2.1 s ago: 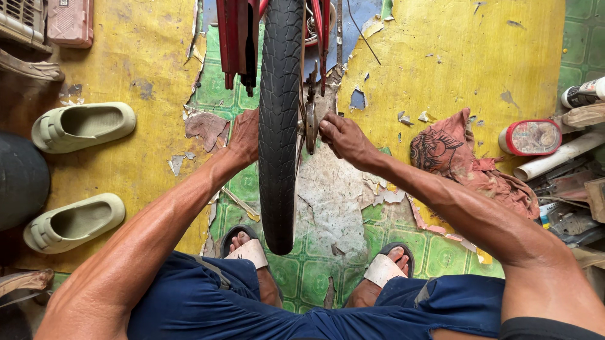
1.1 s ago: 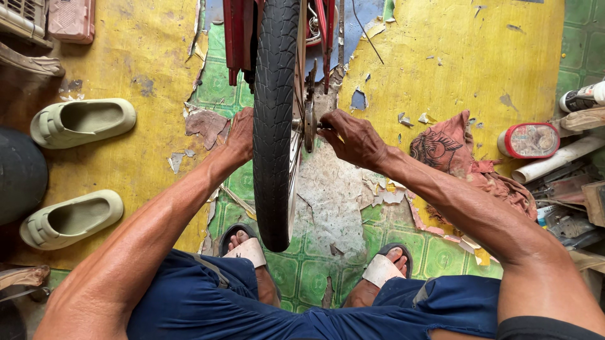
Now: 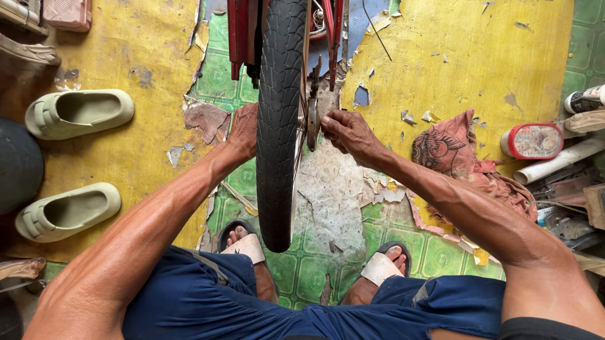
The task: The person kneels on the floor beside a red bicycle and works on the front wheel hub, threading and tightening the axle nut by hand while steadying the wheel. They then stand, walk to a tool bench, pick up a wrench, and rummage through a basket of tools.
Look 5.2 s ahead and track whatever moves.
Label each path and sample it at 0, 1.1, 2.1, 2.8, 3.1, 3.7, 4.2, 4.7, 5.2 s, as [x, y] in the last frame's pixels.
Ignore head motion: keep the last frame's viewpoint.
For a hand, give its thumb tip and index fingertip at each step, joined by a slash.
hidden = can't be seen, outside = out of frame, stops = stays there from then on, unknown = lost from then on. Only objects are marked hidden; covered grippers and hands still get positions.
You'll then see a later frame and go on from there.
bicycle wheel with black tire: [282, 119] [292, 113] [312, 118] stops
left hand: [281, 126]/[270, 124] [282, 114]/[274, 97] [250, 86]/[246, 70] outside/[175, 17] [24, 17]/[121, 65] unknown
right hand: [323, 119]/[328, 133] [323, 110]/[325, 122] [366, 49]/[365, 60] outside outside/[461, 10] unknown

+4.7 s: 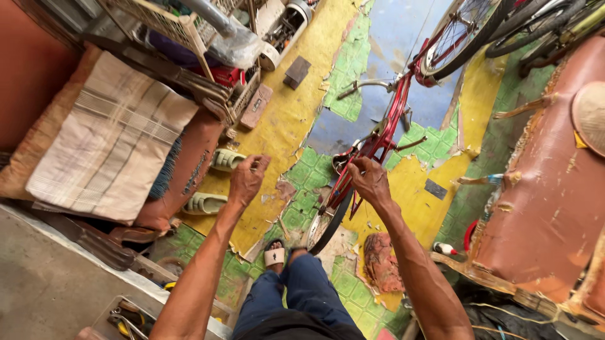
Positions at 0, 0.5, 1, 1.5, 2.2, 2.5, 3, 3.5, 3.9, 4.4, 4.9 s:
left hand: [270, 155]/[266, 157] [303, 142]/[291, 137] [347, 64]/[332, 62] [362, 6]/[347, 9] outside outside outside outside outside outside outside
right hand: [349, 163]/[352, 161] [345, 142]/[347, 141] [363, 78]/[364, 82] [372, 13]/[373, 18] outside outside outside outside outside outside outside

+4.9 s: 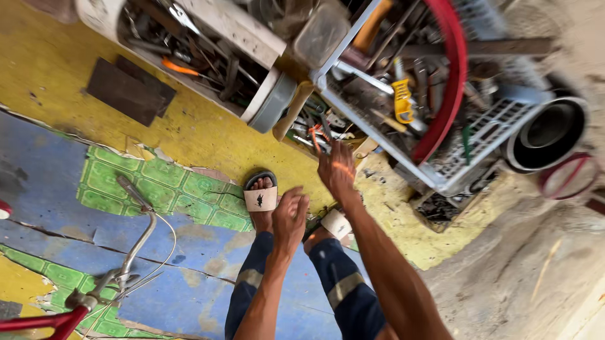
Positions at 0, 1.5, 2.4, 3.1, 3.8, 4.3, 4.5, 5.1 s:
silver open-end wrench: hidden [314, 166] [292, 175] [298, 175] stops
orange-handled pliers: [319, 136] [339, 127] [341, 125] [335, 122] [315, 145] stops
left hand: [306, 198]/[302, 188] [311, 191]/[307, 192] [292, 199]/[291, 204] [298, 199]/[302, 207] stops
right hand: [320, 153]/[333, 139] [339, 161]/[340, 145] [348, 158]/[349, 142] [326, 141]/[345, 118] [321, 140]/[338, 123] [316, 138]/[329, 122] [317, 131]/[342, 118] [313, 130]/[345, 115]

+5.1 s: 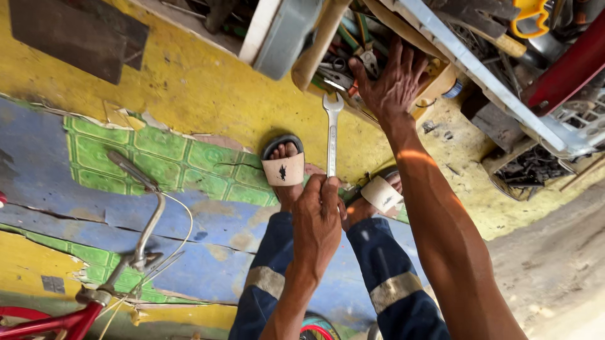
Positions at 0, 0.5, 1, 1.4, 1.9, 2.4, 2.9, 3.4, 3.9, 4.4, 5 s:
silver open-end wrench: [332, 139] [336, 138] [328, 135] [327, 132] [327, 136] [326, 136] [319, 138] [315, 137] [310, 142] [290, 154] [288, 171]
orange-handled pliers: [353, 88] [356, 89] hidden hidden hidden hidden hidden hidden [386, 65] [383, 70] [383, 70]
left hand: [333, 179]/[341, 190] [337, 176]/[344, 188] [331, 175]/[337, 182] [328, 171]/[336, 180] [327, 174]/[335, 184] [328, 175]/[336, 185] [322, 177]/[331, 186] [318, 176]/[327, 187] [316, 179]/[323, 187] [296, 193]/[305, 195] [309, 231]/[317, 231]
right hand: [351, 64]/[399, 36] [343, 94]/[373, 66] [358, 85]/[391, 33] [345, 98]/[386, 28] [372, 83]/[384, 26] [362, 95]/[395, 39] [374, 85]/[389, 27] [370, 81]/[389, 21] [383, 108]/[379, 85] [364, 116]/[354, 92] [287, 168]/[283, 166]

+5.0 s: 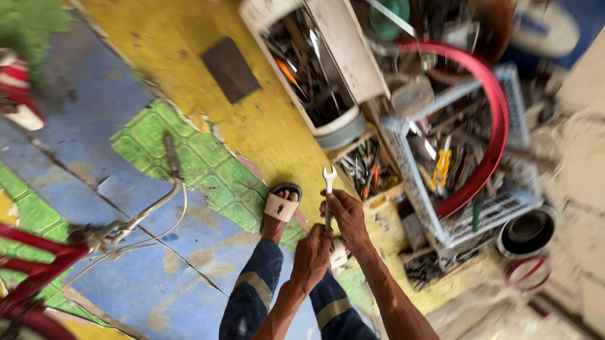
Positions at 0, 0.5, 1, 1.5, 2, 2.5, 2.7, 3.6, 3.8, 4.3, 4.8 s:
silver open-end wrench: [329, 196] [270, 204] [78, 185] hidden hidden hidden hidden hidden hidden hidden hidden
left hand: [329, 232]/[328, 236] [272, 222]/[276, 212] [56, 188]/[101, 184] unknown
right hand: [330, 195]/[322, 195] [288, 217]/[287, 217] [85, 207]/[128, 204] unknown

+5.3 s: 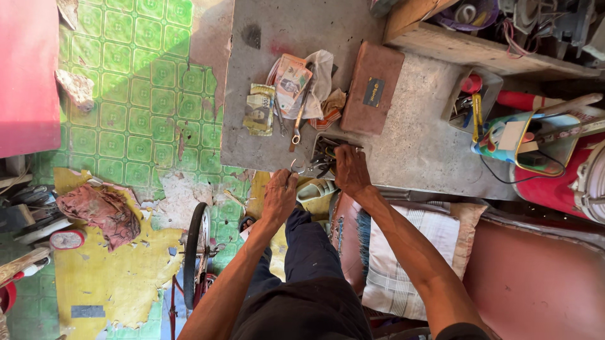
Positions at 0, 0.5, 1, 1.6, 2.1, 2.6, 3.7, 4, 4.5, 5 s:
bunch of small metal hand tools: [327, 157] [331, 155] [328, 155] [338, 153] [339, 153] [338, 153] [330, 156] [333, 154] [337, 152] [334, 157]
right hand: [336, 160]/[333, 144] [341, 151]/[336, 140] [333, 169]/[337, 140] [351, 158]/[345, 137] [354, 157]/[348, 137] [351, 159]/[349, 138] [342, 166]/[342, 147] [343, 158]/[344, 144] [344, 157]/[348, 143] [346, 168]/[353, 143]

